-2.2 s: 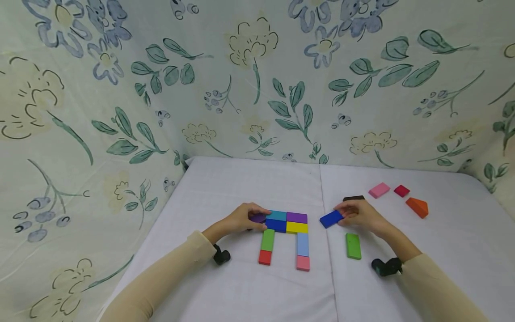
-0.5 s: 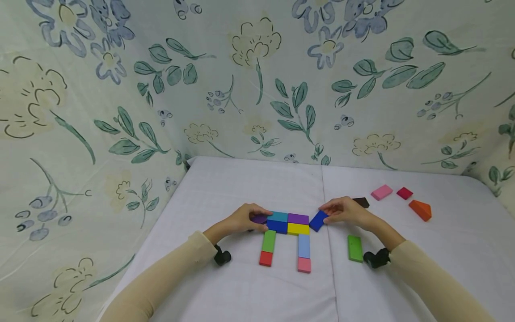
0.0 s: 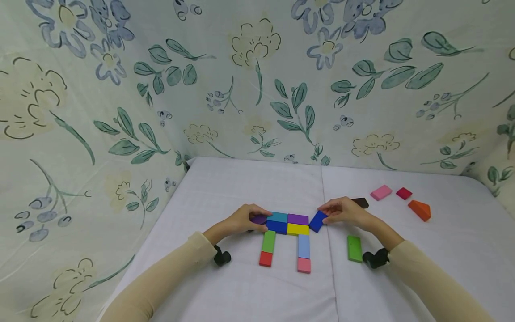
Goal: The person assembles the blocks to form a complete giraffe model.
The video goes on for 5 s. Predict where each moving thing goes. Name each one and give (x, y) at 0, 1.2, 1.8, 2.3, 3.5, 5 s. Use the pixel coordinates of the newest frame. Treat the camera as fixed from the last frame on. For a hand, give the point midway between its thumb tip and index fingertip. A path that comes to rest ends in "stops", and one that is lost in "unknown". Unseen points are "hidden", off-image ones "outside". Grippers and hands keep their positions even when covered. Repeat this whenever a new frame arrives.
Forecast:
dark brown rectangular block: (360, 203) (360, 203) (355, 203) (356, 203) (352, 203) (330, 206)
right hand: (325, 216) (348, 197) (369, 199) (367, 202) (363, 202) (339, 202)

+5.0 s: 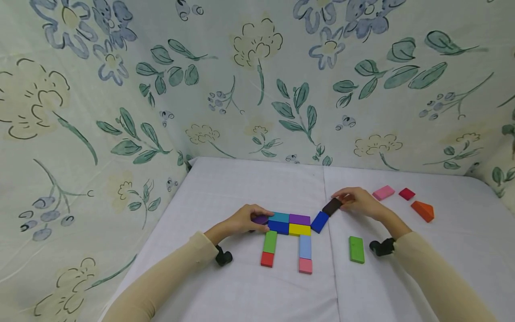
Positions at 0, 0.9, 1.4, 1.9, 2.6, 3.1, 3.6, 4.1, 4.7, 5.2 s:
green rectangular block: (356, 250) (356, 250) (356, 250) (356, 250) (356, 250) (356, 248) (356, 249) (357, 248) (358, 230) (357, 212)
right hand: (341, 203) (337, 202) (337, 201) (341, 200) (360, 230) (362, 246) (363, 250) (364, 250) (365, 232) (364, 213)

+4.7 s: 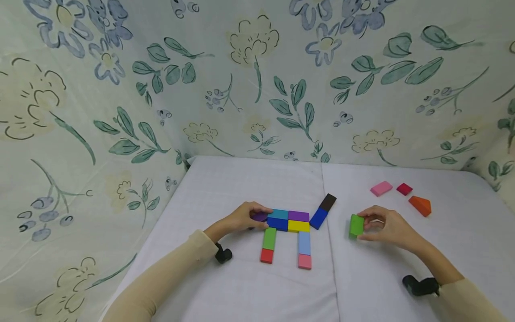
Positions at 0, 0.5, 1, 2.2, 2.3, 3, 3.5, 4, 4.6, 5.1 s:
green rectangular block: (356, 226) (355, 208) (353, 197) (339, 189) stops
right hand: (363, 228) (362, 209) (360, 198) (346, 190) (346, 190) (344, 189) (343, 189) (343, 187) (377, 177) (392, 182)

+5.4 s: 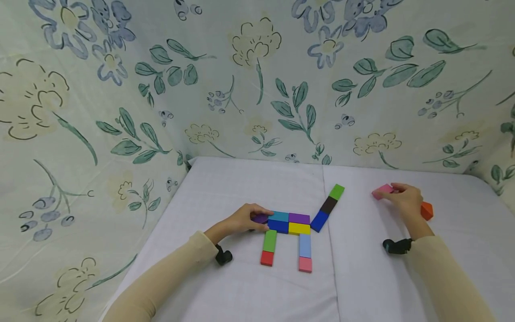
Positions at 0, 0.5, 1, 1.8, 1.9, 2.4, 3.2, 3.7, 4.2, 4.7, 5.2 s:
pink rectangular block: (381, 191) (382, 190) (373, 185) (351, 177) (349, 178) (346, 179) stops
right hand: (393, 187) (391, 189) (382, 183) (358, 175) (357, 176) (353, 178) (351, 178) (351, 179) (350, 179) (367, 172) (397, 174)

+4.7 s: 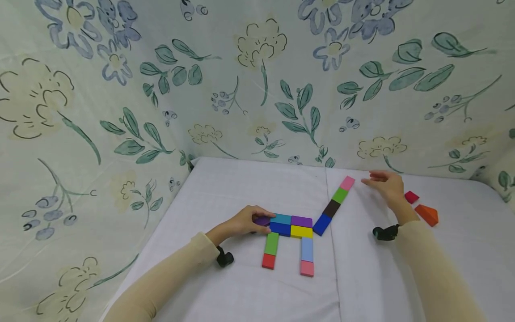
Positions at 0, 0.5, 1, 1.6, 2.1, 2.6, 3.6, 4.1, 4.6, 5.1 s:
small red square block: (411, 197) (411, 197) (411, 197) (411, 196) (409, 192) (394, 182) (358, 172) (355, 173) stops
right hand: (371, 175) (402, 178) (423, 191) (423, 198) (419, 194) (403, 182) (365, 173) stops

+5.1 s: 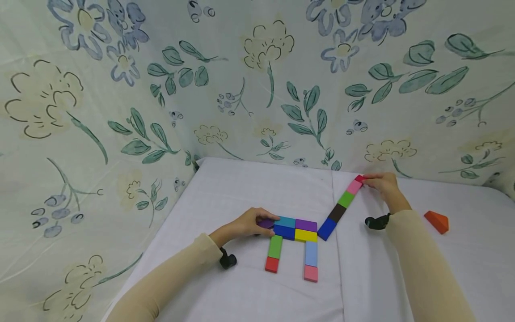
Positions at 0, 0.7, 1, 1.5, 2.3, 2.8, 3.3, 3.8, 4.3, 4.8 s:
orange angular block: (437, 222) (437, 222) (437, 222) (437, 222) (437, 221) (437, 219) (430, 210) (406, 198) (386, 189) (376, 185)
right hand: (369, 179) (369, 179) (376, 174) (416, 180) (452, 213) (453, 225) (447, 216) (421, 201) (397, 192) (387, 188)

